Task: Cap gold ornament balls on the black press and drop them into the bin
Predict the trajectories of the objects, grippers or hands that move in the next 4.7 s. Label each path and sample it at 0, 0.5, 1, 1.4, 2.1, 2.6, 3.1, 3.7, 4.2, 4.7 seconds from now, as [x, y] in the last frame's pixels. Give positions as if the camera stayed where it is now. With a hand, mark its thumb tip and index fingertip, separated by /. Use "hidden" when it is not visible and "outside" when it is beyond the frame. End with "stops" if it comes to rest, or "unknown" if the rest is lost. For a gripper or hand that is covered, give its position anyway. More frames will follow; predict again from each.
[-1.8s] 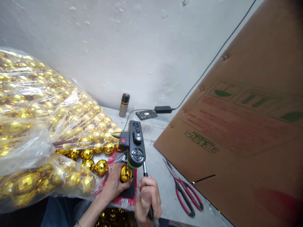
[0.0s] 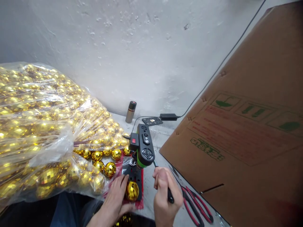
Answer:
gold ornament ball: [110, 170] [116, 170] [127, 172] [131, 172] [133, 176] [133, 176] [134, 176] [134, 177] [134, 176] [123, 180]
black-handled press lever: [166, 189] [160, 195] [164, 192] [163, 193] [161, 196] [157, 201] [158, 202] [157, 201] [148, 197] [162, 194]
left hand: [133, 199]/[130, 175] [118, 170]/[117, 165] [128, 168]/[128, 163] [132, 175]/[129, 165] [134, 183]/[132, 168] [134, 184]/[133, 169] [134, 185]/[133, 169] [134, 186]/[133, 170] [135, 185]/[134, 169] [116, 185]/[125, 169]
right hand: [160, 172]/[153, 185] [156, 181]/[149, 192] [159, 176]/[152, 186] [157, 179]/[152, 190] [157, 182]/[150, 193] [154, 189]/[145, 195] [154, 190]/[146, 196] [155, 190]/[145, 196] [148, 191]/[140, 196] [158, 177]/[151, 189]

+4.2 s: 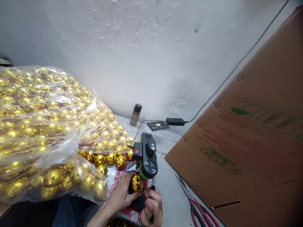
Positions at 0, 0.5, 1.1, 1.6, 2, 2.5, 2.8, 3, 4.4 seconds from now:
gold ornament ball: [137, 183] [126, 186] hidden hidden hidden hidden hidden hidden hidden
gold ornament ball: [121, 161] [121, 161] [123, 164] [121, 181] [127, 192] [130, 180] [134, 180] [135, 181] [138, 184]
black-handled press lever: [152, 211] [170, 210] [168, 211] [166, 212] [167, 212] [168, 212] [169, 212] [169, 212] [163, 216]
left hand: [138, 193]/[137, 176] [118, 191]/[128, 175] [124, 169]/[123, 159] [123, 185]/[122, 170] [129, 193]/[127, 179] [131, 180]/[125, 171] [134, 185]/[130, 171] [134, 187]/[132, 172] [137, 192]/[135, 175]
right hand: [153, 204]/[144, 207] [165, 190]/[157, 203] [164, 193]/[156, 208] [163, 194]/[155, 205] [163, 195]/[155, 206] [164, 194]/[155, 206] [164, 193]/[156, 204] [165, 194]/[156, 205] [161, 202]/[151, 208]

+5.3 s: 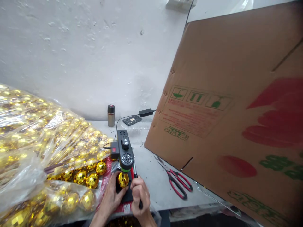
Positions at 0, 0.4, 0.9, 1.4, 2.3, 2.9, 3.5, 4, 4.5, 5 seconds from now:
gold ornament ball: [101, 168] [101, 168] [101, 168] [110, 174] [123, 180] [123, 181] [123, 181] [123, 180] [123, 180] [124, 200]
black-handled press lever: [139, 196] [145, 188] [145, 189] [146, 180] [145, 191] [144, 197] [144, 198] [144, 197] [139, 195] [147, 186]
left hand: [123, 186]/[120, 173] [122, 187]/[118, 173] [103, 173]/[102, 163] [114, 176]/[110, 166] [125, 185]/[124, 173] [125, 187]/[124, 174] [125, 187]/[124, 175] [126, 187]/[124, 176] [127, 188]/[124, 177] [125, 206]/[118, 181]
right hand: [139, 190]/[132, 195] [140, 177]/[135, 188] [139, 178]/[134, 189] [140, 167]/[138, 184] [140, 180]/[134, 190] [139, 187]/[133, 195] [140, 188]/[134, 197] [142, 186]/[134, 196] [139, 189]/[133, 199] [141, 171]/[136, 184]

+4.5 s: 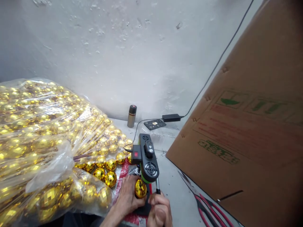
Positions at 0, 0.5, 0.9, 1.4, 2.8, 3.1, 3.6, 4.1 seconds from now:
gold ornament ball: [140, 189] [139, 211] hidden hidden hidden hidden hidden hidden
gold ornament ball: [110, 179] [110, 179] [114, 178] [132, 185] [141, 188] [141, 189] [141, 188] [139, 211]
black-handled press lever: [160, 216] [177, 212] [173, 217] [178, 208] [169, 223] [169, 224] [162, 219] [177, 212]
left hand: [143, 198]/[140, 184] [139, 217]/[134, 187] [118, 178]/[115, 170] [133, 183]/[129, 176] [141, 197]/[138, 183] [141, 196]/[138, 182] [142, 197]/[138, 181] [139, 219]/[135, 190]
right hand: [161, 209]/[151, 216] [168, 190]/[161, 203] [165, 198]/[160, 214] [170, 186]/[162, 202] [166, 209]/[155, 215] [165, 209]/[154, 215] [160, 210]/[150, 213] [167, 193]/[160, 205]

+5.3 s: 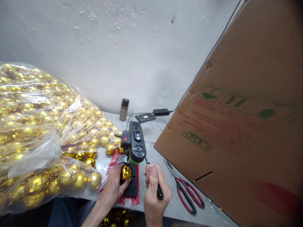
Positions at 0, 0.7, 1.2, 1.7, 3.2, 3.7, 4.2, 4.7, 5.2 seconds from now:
gold ornament ball: [110, 148] [110, 148] [110, 148] [110, 148] [113, 150] [118, 168] [124, 169] [127, 174] [128, 173]
black-handled press lever: [157, 185] [150, 195] [149, 196] [149, 195] [152, 191] [155, 183] [155, 186] [153, 189] [149, 195]
left hand: [127, 177]/[125, 165] [130, 180]/[128, 168] [130, 180]/[129, 168] [129, 180]/[128, 167] [115, 155]/[115, 144] [121, 163]/[121, 165] [130, 169]/[125, 164] [128, 178]/[127, 166] [128, 180]/[129, 167]
right hand: [152, 168]/[144, 181] [147, 184]/[138, 190] [147, 185]/[139, 191] [146, 185]/[139, 190] [148, 177]/[141, 187] [151, 168]/[143, 179] [150, 170]/[142, 180] [150, 174]/[141, 182] [147, 183]/[139, 191]

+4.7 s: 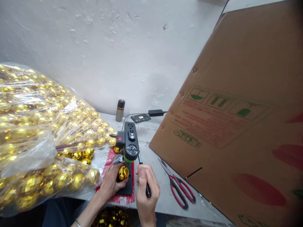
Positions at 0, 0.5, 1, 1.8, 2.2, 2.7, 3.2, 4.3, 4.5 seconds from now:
gold ornament ball: [123, 173] [124, 173] [124, 173] [124, 173] [124, 173] [123, 181] hidden hidden hidden
gold ornament ball: [117, 148] [117, 148] [117, 148] [117, 148] [117, 148] [117, 148] [117, 148] [114, 166] [118, 169]
black-handled press lever: [146, 183] [143, 190] [143, 190] [143, 191] [138, 192] [149, 180] [145, 187] [148, 175] [148, 177]
left hand: [124, 178]/[123, 165] [124, 179]/[125, 167] [124, 179]/[125, 168] [125, 179]/[125, 168] [125, 179]/[126, 168] [122, 191]/[124, 173] [119, 148]/[118, 144] [115, 161]/[113, 159] [121, 170]/[116, 160]
right hand: [143, 170]/[135, 178] [141, 179]/[133, 187] [140, 180]/[133, 188] [140, 182]/[133, 187] [138, 183]/[131, 188] [144, 168]/[137, 179] [141, 174]/[135, 183] [145, 161]/[138, 174] [144, 163]/[137, 175]

